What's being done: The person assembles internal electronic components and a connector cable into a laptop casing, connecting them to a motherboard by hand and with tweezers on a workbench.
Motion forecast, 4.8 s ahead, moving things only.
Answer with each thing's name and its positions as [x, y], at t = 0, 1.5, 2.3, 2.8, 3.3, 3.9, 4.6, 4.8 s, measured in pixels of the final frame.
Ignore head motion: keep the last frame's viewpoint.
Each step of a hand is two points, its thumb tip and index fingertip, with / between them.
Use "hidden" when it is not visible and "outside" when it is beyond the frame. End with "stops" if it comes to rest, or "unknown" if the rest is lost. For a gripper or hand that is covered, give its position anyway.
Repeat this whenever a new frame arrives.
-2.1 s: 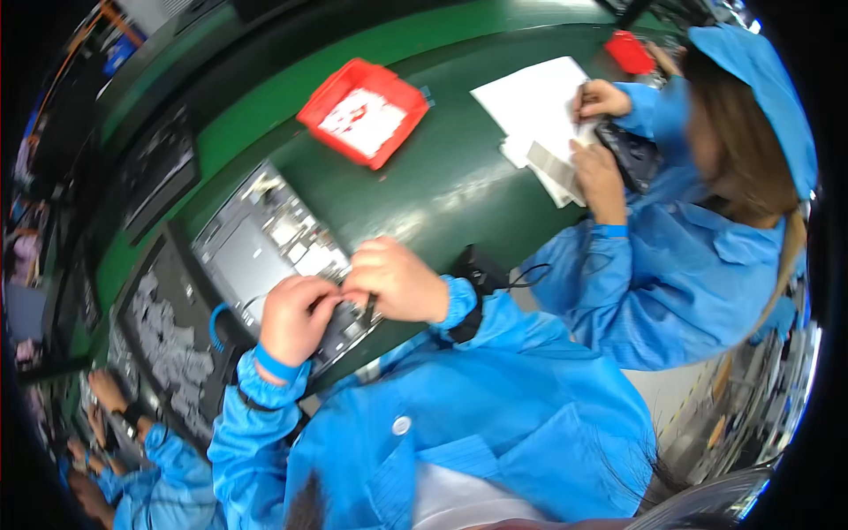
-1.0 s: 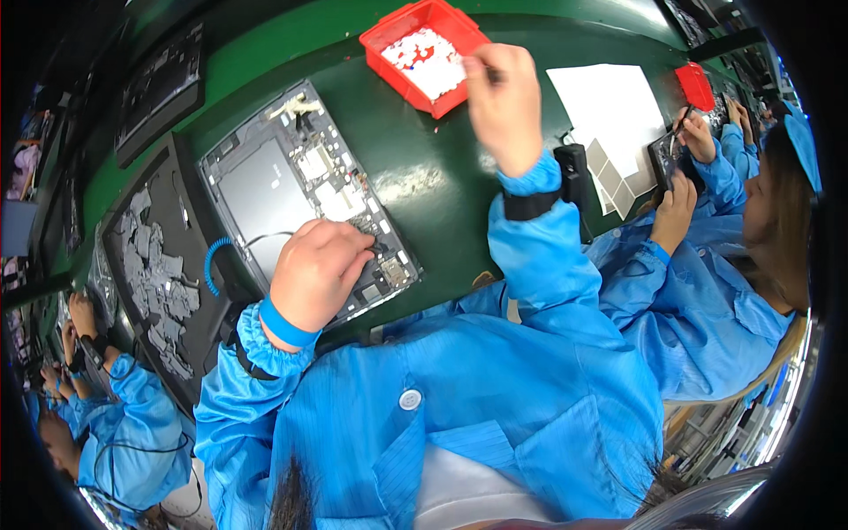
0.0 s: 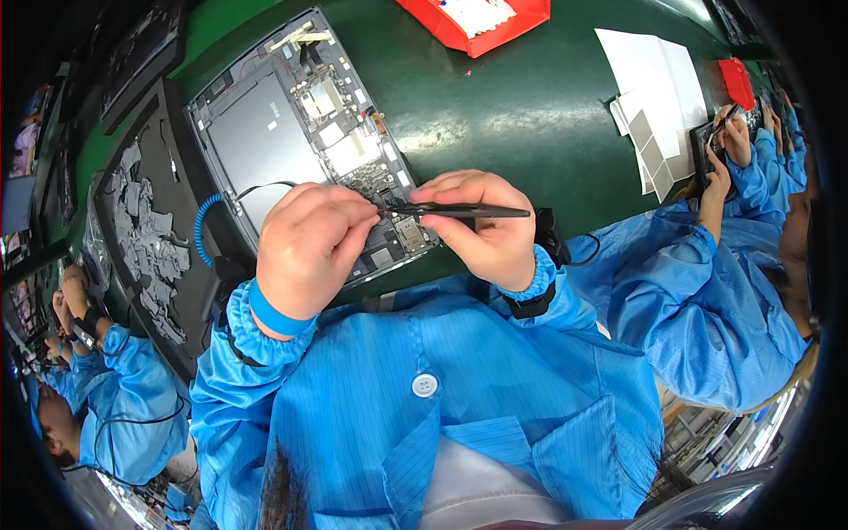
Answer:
black tweezers: [464, 211] [460, 249] [486, 164] [392, 113] [396, 96] [403, 76] [399, 89] [399, 87]
gray cover plate with flex cable: hidden hidden [160, 169] [221, 44] [262, 37] [257, 38] [264, 37] [266, 37]
left hand: [362, 221]/[367, 209] [386, 263]/[385, 253] [160, 179]/[156, 172] [225, 45]/[212, 8] [274, 31]/[282, 8] [267, 35]/[276, 12] unknown
right hand: [426, 221]/[438, 204] [424, 240]/[445, 228] [449, 165]/[478, 132] [356, 113]/[372, 92] [356, 108]/[378, 81] [371, 80]/[394, 66] [350, 94]/[376, 77] [349, 92]/[376, 77]

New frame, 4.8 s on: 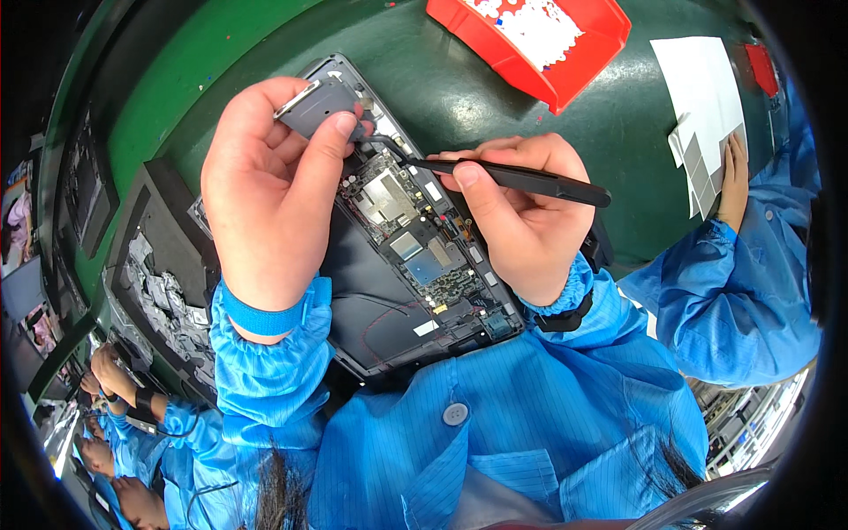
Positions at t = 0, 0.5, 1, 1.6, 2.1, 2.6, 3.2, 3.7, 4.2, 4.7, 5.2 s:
black tweezers: [514, 178] [514, 191] [503, 199] [527, 175] [581, 133] [564, 155] [543, 168] [617, 207] [514, 226] [481, 247] [451, 266]
open laptop casing with motherboard: [382, 232] [382, 232] [382, 232] [371, 238] [339, 249] [170, 21] [94, 185] stops
open laptop casing with motherboard: hidden hidden hidden hidden hidden hidden hidden hidden [361, 257] [355, 218] [355, 218]
gray cover plate with flex cable: [319, 107] [330, 99] [345, 94] [323, 93] [261, 60] hidden hidden hidden hidden hidden hidden
left hand: [339, 117]/[325, 85] [342, 111]/[314, 78] [383, 142]/[321, 62] [288, 126]/[247, 97] [182, 85]/[193, 94] [114, 74]/[113, 83] outside unknown
right hand: [452, 180]/[483, 160] [451, 178]/[483, 167] [447, 183]/[473, 173] [472, 170]/[503, 150] [553, 118]/[576, 108] [526, 144]/[564, 136] [508, 160]/[543, 152] [588, 177]/[614, 159] [489, 216]/[487, 189] [515, 253]/[519, 251] [440, 257]/[447, 252]

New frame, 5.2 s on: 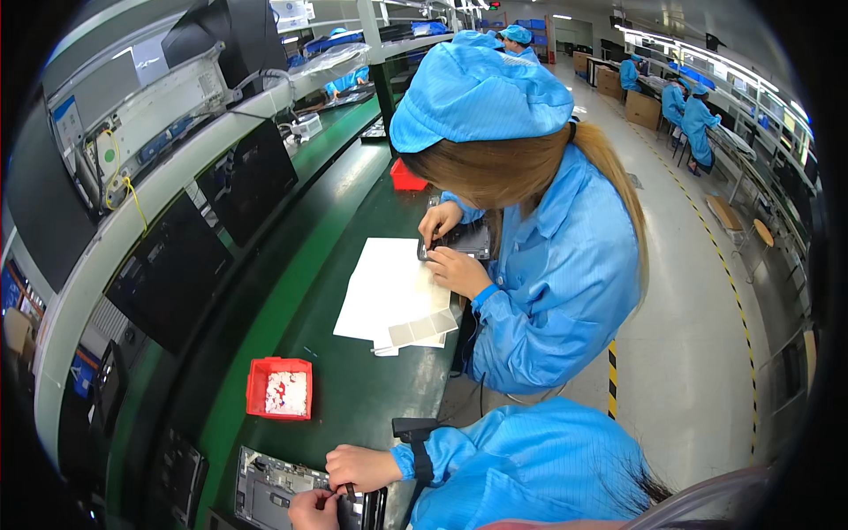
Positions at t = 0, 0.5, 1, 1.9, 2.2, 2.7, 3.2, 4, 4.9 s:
black tweezers: [350, 492] [368, 485] [308, 394] [360, 458] [362, 459] [366, 466] [374, 476] [370, 441] [305, 454]
left hand: [335, 494]/[326, 494] [337, 495]/[333, 491] [341, 491]/[333, 487] [338, 498]/[331, 493] [343, 502]/[335, 495] [367, 509]/[355, 497] [361, 510]/[354, 499] outside [211, 478]/[206, 469]
right hand: [339, 491]/[341, 487] [349, 485]/[343, 483] [308, 399]/[303, 401] [356, 478]/[349, 467] [357, 479]/[352, 468] [359, 485]/[352, 474] [362, 490]/[355, 479] [362, 450]/[362, 445] [298, 467]/[294, 453]

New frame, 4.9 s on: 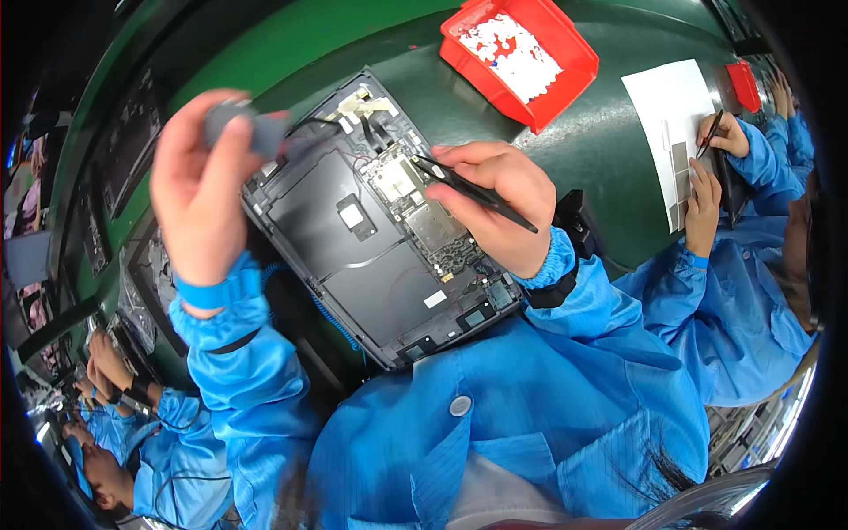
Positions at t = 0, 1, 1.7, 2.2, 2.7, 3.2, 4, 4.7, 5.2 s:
black tweezers: [477, 193] [505, 169] [487, 178] [488, 172] [490, 178] [493, 186] [469, 204] [494, 181] [498, 170]
gray cover plate with flex cable: [246, 131] [327, 123] [331, 126] [342, 119] [338, 118] [340, 118] [344, 117] [345, 114] [333, 115]
left hand: [231, 121]/[231, 92] [329, 115]/[331, 78] [336, 118]/[330, 85] [347, 111]/[343, 86] [345, 114]/[339, 86] unknown
right hand: [435, 194]/[462, 176] [463, 170]/[493, 163] [442, 168]/[464, 175] [445, 161]/[470, 171] [439, 166]/[466, 175] [445, 170]/[473, 181] [421, 193]/[452, 195] [453, 179]/[474, 177] [477, 160]/[491, 163]

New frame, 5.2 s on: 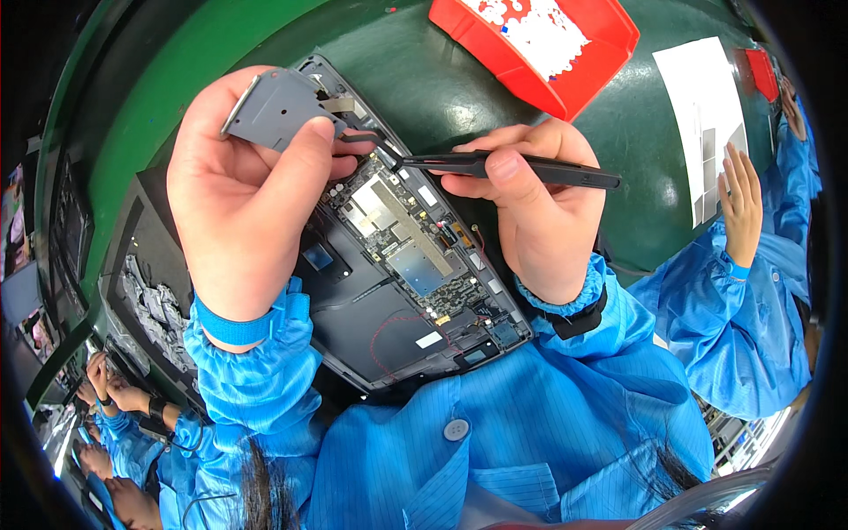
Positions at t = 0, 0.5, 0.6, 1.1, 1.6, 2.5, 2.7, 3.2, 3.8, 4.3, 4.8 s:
black tweezers: [513, 168] [515, 166] [518, 172] [506, 173] [482, 183] [475, 229] [476, 217] [508, 155] [502, 167] stops
gray cover plate with flex cable: [281, 111] [287, 107] [299, 107] [308, 101] [300, 104] [313, 105] [306, 103] [257, 108] [267, 108] [298, 100] [302, 99]
left hand: [310, 125]/[287, 73] [317, 119]/[297, 69] [331, 118]/[310, 70] [334, 119]/[314, 82] [320, 122]/[300, 84] [328, 122]/[306, 84] [322, 121]/[301, 84] [286, 119]/[274, 70] [295, 120]/[280, 73] [324, 119]/[305, 80] unknown
right hand: [483, 156]/[503, 158] [481, 156]/[499, 155] [469, 161]/[496, 163] [446, 162]/[486, 172] [418, 170]/[461, 178] [403, 207]/[450, 204] [407, 204]/[450, 197] [470, 156]/[497, 137] [461, 156]/[488, 149] [433, 160]/[475, 167] [447, 153]/[476, 161]

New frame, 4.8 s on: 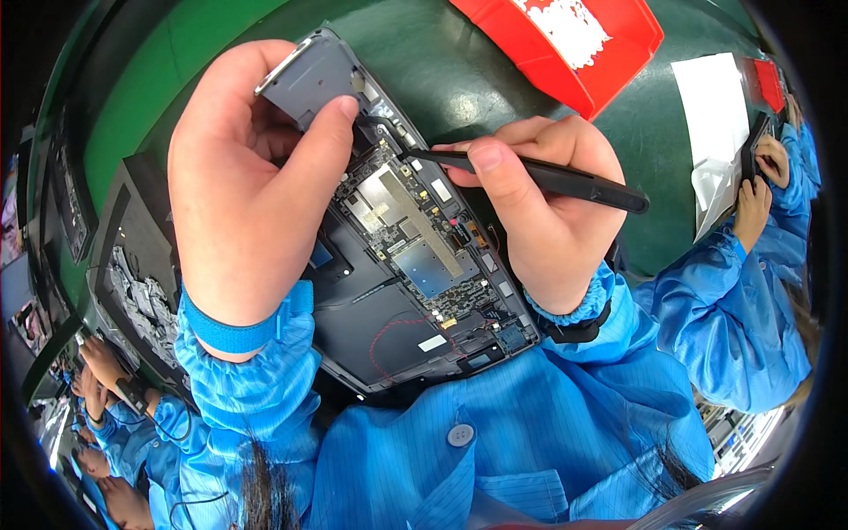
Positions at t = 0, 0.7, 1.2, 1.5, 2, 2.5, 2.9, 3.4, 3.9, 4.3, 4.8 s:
black tweezers: [530, 174] [514, 217] [517, 218] [512, 228] [577, 277] [558, 328] [604, 253] [608, 241] [607, 235] [611, 238] [643, 247]
open laptop casing with motherboard: [386, 235] [386, 235] [386, 235] [386, 235] [386, 235] [365, 237] [160, 35] [143, 79] stops
open laptop casing with motherboard: hidden hidden hidden hidden hidden hidden hidden hidden outside outside [142, 302]
gray cover plate with flex cable: [318, 84] [322, 83] [326, 85] [326, 84] [319, 86] [316, 62] hidden hidden hidden hidden hidden
right hand: [479, 155]/[507, 165] [436, 193]/[491, 195] [439, 198]/[492, 199] [439, 203]/[488, 204] [499, 281]/[540, 251] [536, 317]/[538, 293] [603, 246]/[598, 214] [609, 235]/[599, 202] [604, 226]/[598, 193] [609, 224]/[602, 196] [641, 234]/[645, 203]

